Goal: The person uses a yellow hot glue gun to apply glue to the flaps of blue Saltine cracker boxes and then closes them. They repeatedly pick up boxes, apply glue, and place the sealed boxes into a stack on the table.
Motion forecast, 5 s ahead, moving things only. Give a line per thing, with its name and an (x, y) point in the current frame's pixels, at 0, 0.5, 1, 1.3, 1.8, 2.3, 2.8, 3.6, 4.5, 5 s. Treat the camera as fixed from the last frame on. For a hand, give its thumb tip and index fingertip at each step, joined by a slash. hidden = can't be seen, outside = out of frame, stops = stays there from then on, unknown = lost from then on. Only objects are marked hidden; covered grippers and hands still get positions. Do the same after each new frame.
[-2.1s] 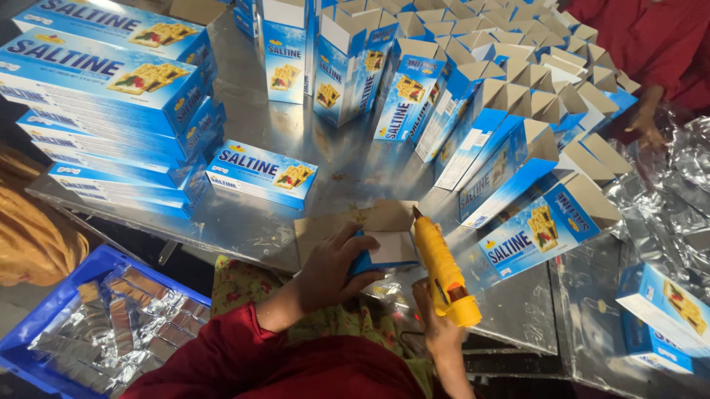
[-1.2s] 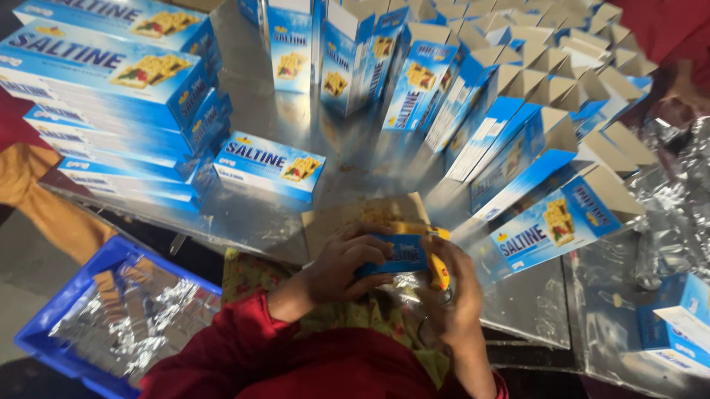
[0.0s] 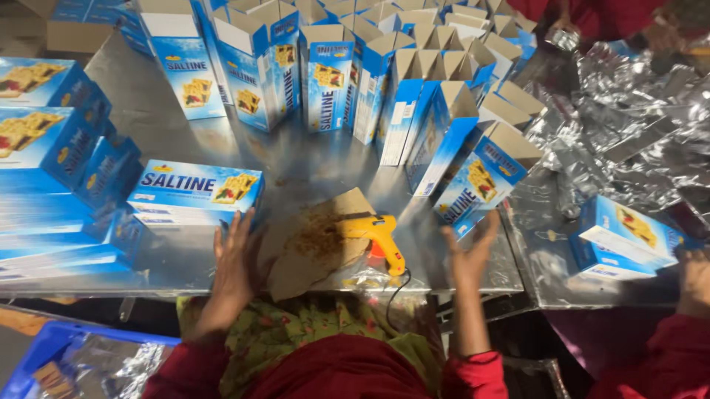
yellow hot glue gun: (375, 235) (375, 235) (375, 235) (375, 235) (375, 235) (375, 235) (382, 241) (376, 263) (411, 276) (385, 276)
blue Saltine cracker box: (484, 183) (484, 179) (283, 245) (292, 267) (307, 327) (309, 287) (332, 288) (343, 260) (324, 266) (318, 262)
left hand: (275, 260)/(264, 224) (280, 275)/(274, 241) (327, 289)/(321, 258) (287, 299)/(265, 255) (313, 347)/(308, 319) (307, 302)/(303, 272) (328, 319)/(314, 283) (341, 295)/(325, 263) stops
right hand: (440, 230)/(493, 208) (462, 200)/(506, 189) (313, 306)/(323, 265) (317, 290)/(326, 240) (332, 347)/(332, 304) (329, 285)/(318, 257) (410, 256)/(410, 248) (370, 277)/(372, 248) (395, 306)/(401, 280) (365, 296)/(368, 282)

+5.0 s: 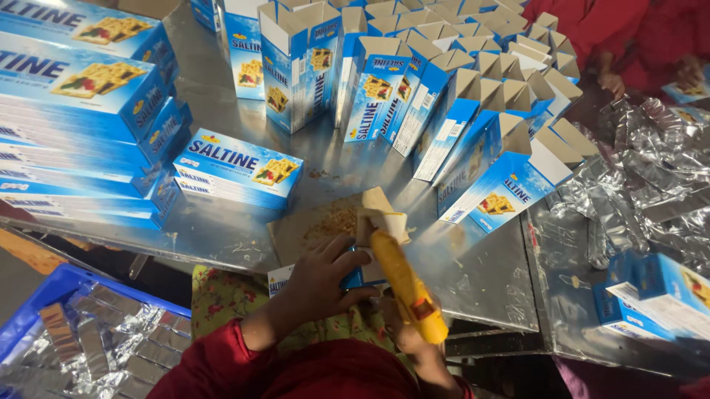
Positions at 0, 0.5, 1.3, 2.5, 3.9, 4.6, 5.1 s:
yellow hot glue gun: (408, 288) (408, 251) (396, 247) stops
blue Saltine cracker box: (366, 257) (368, 257) (361, 264) (256, 165) (316, 187) stops
left hand: (375, 292)/(366, 258) (369, 287)/(357, 256) (360, 290)/(353, 265) (249, 206)/(248, 162) (326, 295)/(325, 295) (339, 307)/(339, 308) (344, 312)/(340, 311)
right hand: (389, 303)/(394, 290) (400, 267)/(414, 262) (370, 282)/(399, 261) (425, 290)/(450, 275) (356, 342)/(368, 279) (347, 362)/(341, 309) (347, 361)/(342, 311)

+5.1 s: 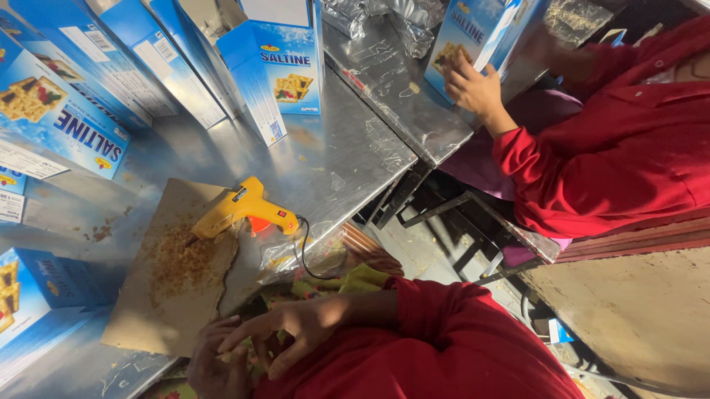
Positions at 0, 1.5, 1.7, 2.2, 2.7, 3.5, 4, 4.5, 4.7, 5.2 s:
left hand: (235, 341)/(238, 334) (244, 332)/(247, 329) (235, 331)/(242, 329) (231, 336)/(221, 340) (231, 338)/(226, 342) (234, 348)/(228, 357) (276, 315)/(260, 297) (225, 310)/(235, 308) (226, 330)/(236, 330) (257, 303)/(250, 297)
right hand: (273, 377)/(227, 351) (265, 359)/(247, 347) (265, 360)/(255, 358) (264, 367)/(226, 339) (265, 361)/(231, 336) (301, 290)/(283, 267) (343, 298)/(294, 279) (332, 326)/(302, 327) (333, 319)/(271, 286) (303, 333)/(275, 277)

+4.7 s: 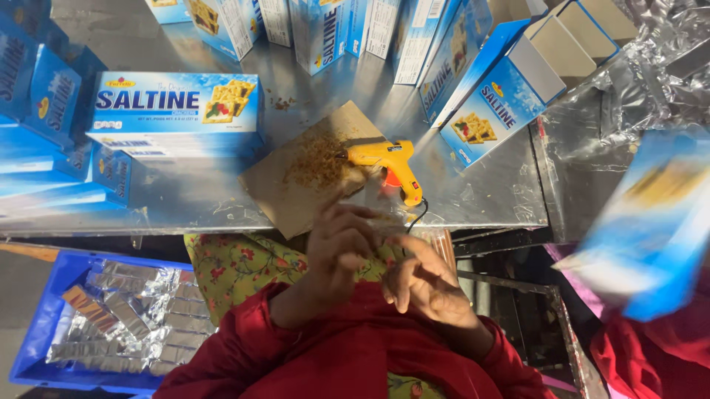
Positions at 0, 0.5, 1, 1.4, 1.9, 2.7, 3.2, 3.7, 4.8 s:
left hand: (366, 245)/(367, 251) (381, 243)/(383, 235) (374, 244)/(378, 232) (374, 247)/(376, 237) (369, 250)/(375, 240) (369, 240)/(371, 234) (368, 235)/(368, 230) (356, 223)/(356, 219) (289, 187)/(281, 183)
right hand: (440, 301)/(399, 238) (381, 292)/(387, 234) (372, 283)/(369, 237) (373, 279)/(368, 237) (372, 284)/(366, 237) (374, 294)/(372, 234) (368, 289)/(366, 280) (384, 289)/(378, 241) (488, 148)/(542, 120)

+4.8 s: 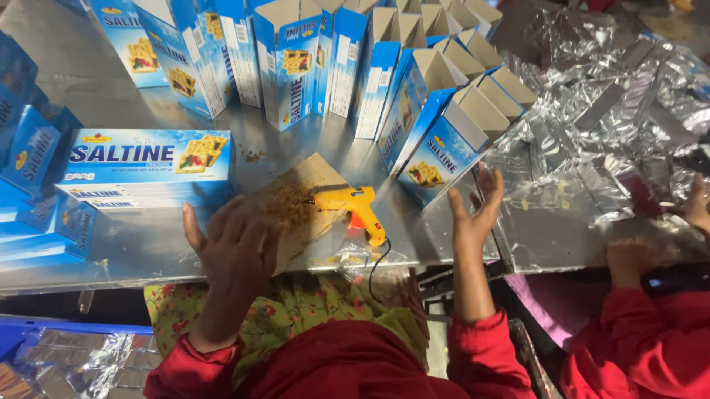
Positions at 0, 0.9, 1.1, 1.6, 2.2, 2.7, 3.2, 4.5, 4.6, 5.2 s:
yellow hot glue gun: (352, 206) (352, 206) (352, 206) (352, 206) (363, 207) (345, 201) (415, 210) (380, 242) (366, 229) (361, 214)
blue Saltine cracker box: (442, 155) (296, 251) (296, 254) (236, 241) (243, 216) (264, 214) (277, 215) (289, 237) (289, 240) (311, 241)
glue-stained brown cardboard sheet: (291, 208) (291, 208) (291, 208) (291, 208) (291, 208) (316, 218) (324, 243) (291, 219) stops
left hand: (275, 229)/(267, 225) (290, 290)/(261, 238) (285, 281)/(278, 243) (262, 276)/(223, 253) (264, 248)/(222, 222) (276, 247)/(241, 218) (295, 244)/(265, 216) (309, 266)/(287, 233) (309, 270)/(286, 243) (309, 279)/(284, 235)
right hand: (446, 196)/(486, 172) (315, 273)/(319, 242) (315, 266)/(309, 241) (388, 227)/(391, 217) (375, 236)/(383, 216) (353, 225)/(357, 196) (401, 249)/(401, 225) (361, 255)/(366, 249) (364, 242)/(374, 236) (359, 248)/(360, 232)

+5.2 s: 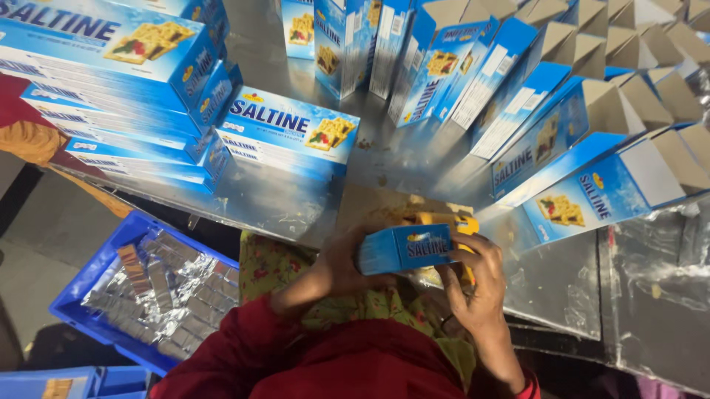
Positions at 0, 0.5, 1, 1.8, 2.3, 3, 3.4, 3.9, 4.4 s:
yellow hot glue gun: (453, 227) (453, 227) (453, 227) (453, 227) (451, 237) (473, 273) (459, 256) (456, 229) (461, 228)
blue Saltine cracker box: (406, 248) (314, 101) (286, 108) stops
blue Saltine cracker box: (549, 150) (549, 150) (385, 190) (400, 231) (407, 230) (401, 233) (407, 236) (403, 239) (415, 251)
left hand: (389, 281)/(378, 232) (338, 159)/(324, 106) (404, 260)/(371, 193) (389, 268)/(381, 230) (399, 263)/(386, 223) (408, 265)/(396, 227) (412, 270)/(400, 231) (403, 271)/(392, 240) (406, 277)/(395, 228)
right hand: (444, 267)/(453, 252) (538, 159)/(600, 153) (397, 255)/(433, 211) (462, 229)/(467, 220) (445, 260)/(462, 241) (452, 296)/(453, 283) (438, 276)/(441, 271) (451, 248)/(468, 245) (426, 268)/(452, 250)

